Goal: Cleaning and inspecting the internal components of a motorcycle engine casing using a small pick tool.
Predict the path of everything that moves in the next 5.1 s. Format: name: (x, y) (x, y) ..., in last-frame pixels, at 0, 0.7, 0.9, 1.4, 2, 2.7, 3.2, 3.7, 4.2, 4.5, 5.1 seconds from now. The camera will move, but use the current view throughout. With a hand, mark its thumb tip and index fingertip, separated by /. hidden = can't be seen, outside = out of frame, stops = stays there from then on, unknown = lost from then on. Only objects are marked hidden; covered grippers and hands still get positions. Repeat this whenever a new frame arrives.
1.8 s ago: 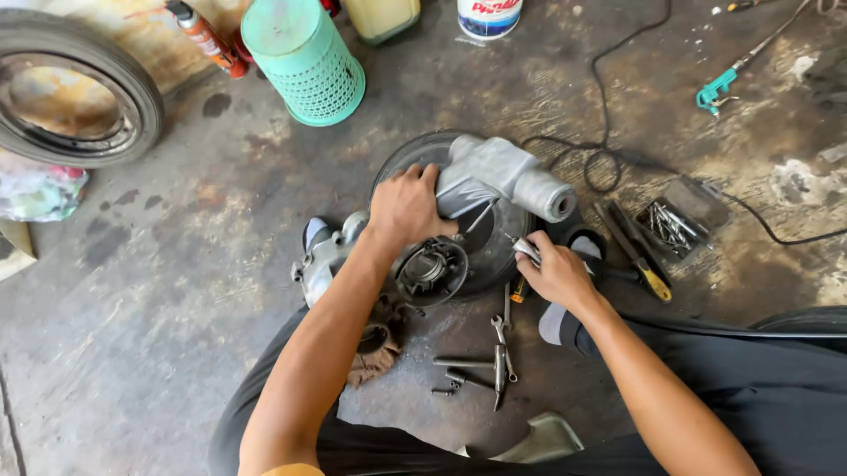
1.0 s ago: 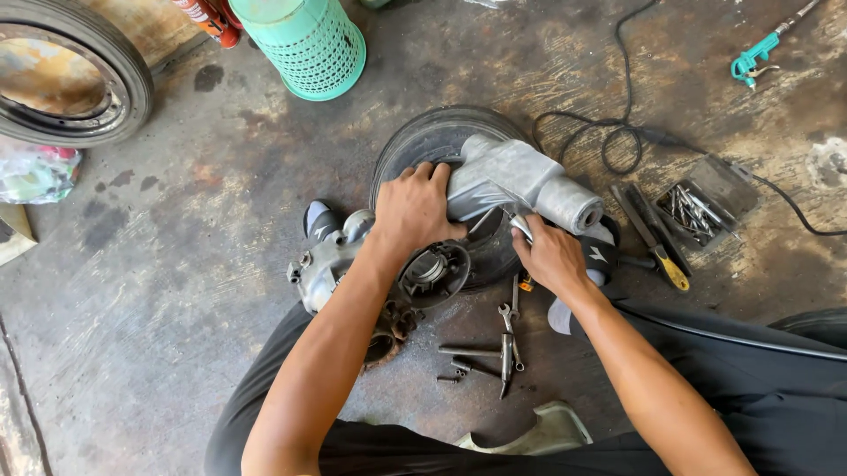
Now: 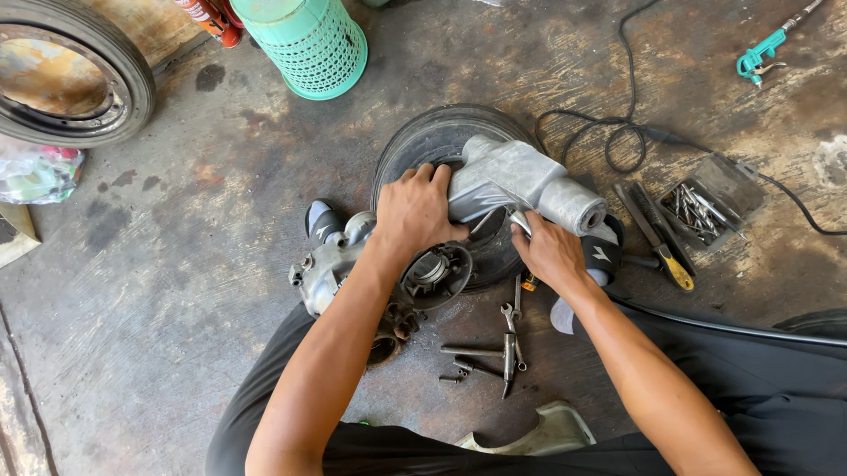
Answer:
silver engine casing: (429, 254) (430, 255) (430, 255) (429, 256) (429, 255) (429, 254) (429, 255) (428, 255) (428, 255) (424, 254) (395, 234)
silver pick-tipped tool with black cable: (520, 222) (520, 222) (520, 222) (519, 223) (519, 223) (519, 223) (519, 224) (519, 224) (519, 224) (515, 226) (506, 234)
left hand: (463, 230)/(439, 182) (466, 230)/(439, 181) (468, 230)/(440, 181) (468, 230)/(440, 182) (469, 232)/(440, 182) (470, 232)/(439, 183) (468, 230)/(438, 184) (467, 231)/(438, 185) (466, 232)/(437, 185) (463, 229)/(437, 181) (425, 204)/(398, 159)
right hand: (516, 227)/(527, 220) (516, 230)/(527, 226) (516, 229)/(527, 226) (515, 230)/(526, 228) (515, 230)/(527, 228) (516, 231)/(527, 227) (515, 231)/(526, 226) (515, 231)/(525, 224) (515, 230)/(525, 224) (511, 233)/(523, 225) (502, 239)/(511, 232)

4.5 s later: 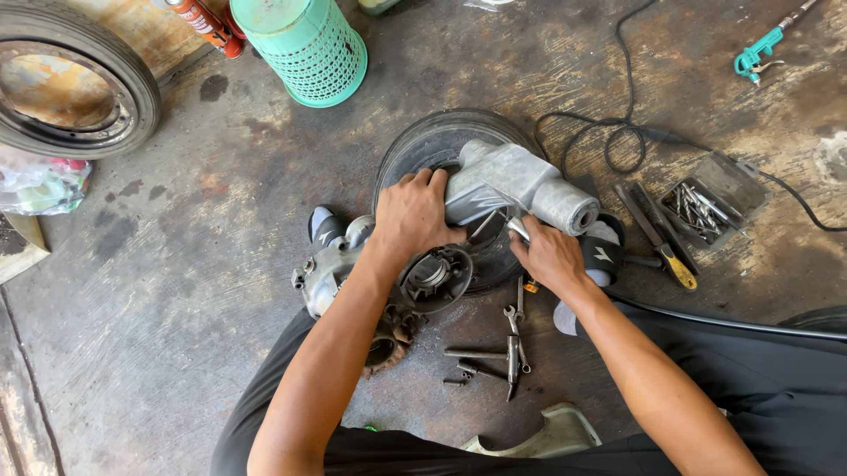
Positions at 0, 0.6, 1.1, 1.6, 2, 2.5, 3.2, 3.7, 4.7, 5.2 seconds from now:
silver engine casing: (426, 258) (397, 238) (395, 233) stops
silver pick-tipped tool with black cable: (517, 229) (508, 237) (500, 221) stops
left hand: (464, 232)/(438, 185) (426, 208)/(399, 165) (417, 202)/(394, 163) stops
right hand: (514, 236)/(526, 227) (505, 242)/(514, 235) (495, 226)/(505, 219) stops

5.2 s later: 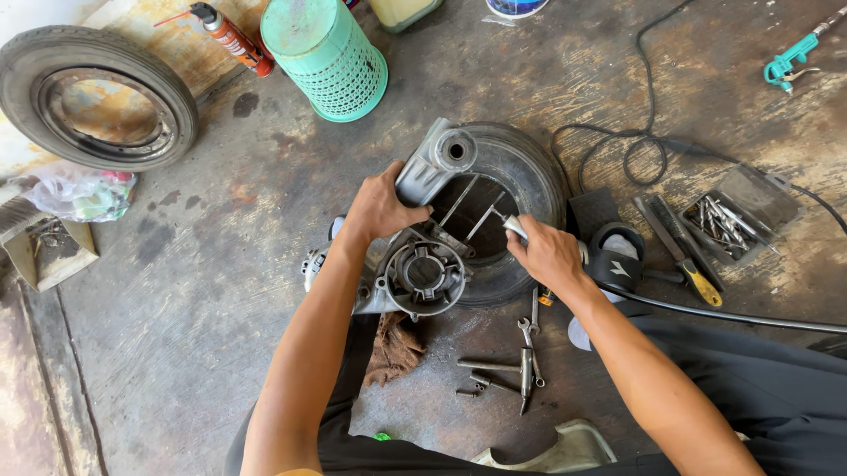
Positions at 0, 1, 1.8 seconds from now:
silver engine casing: (409, 241) (417, 251) (431, 250)
silver pick-tipped tool with black cable: (516, 227) (532, 228) (578, 224)
left hand: (433, 212)/(411, 173) (430, 199)/(394, 168) (462, 213)/(424, 189)
right hand: (511, 233)/(520, 227) (528, 232)/(537, 226) (573, 233)/(578, 216)

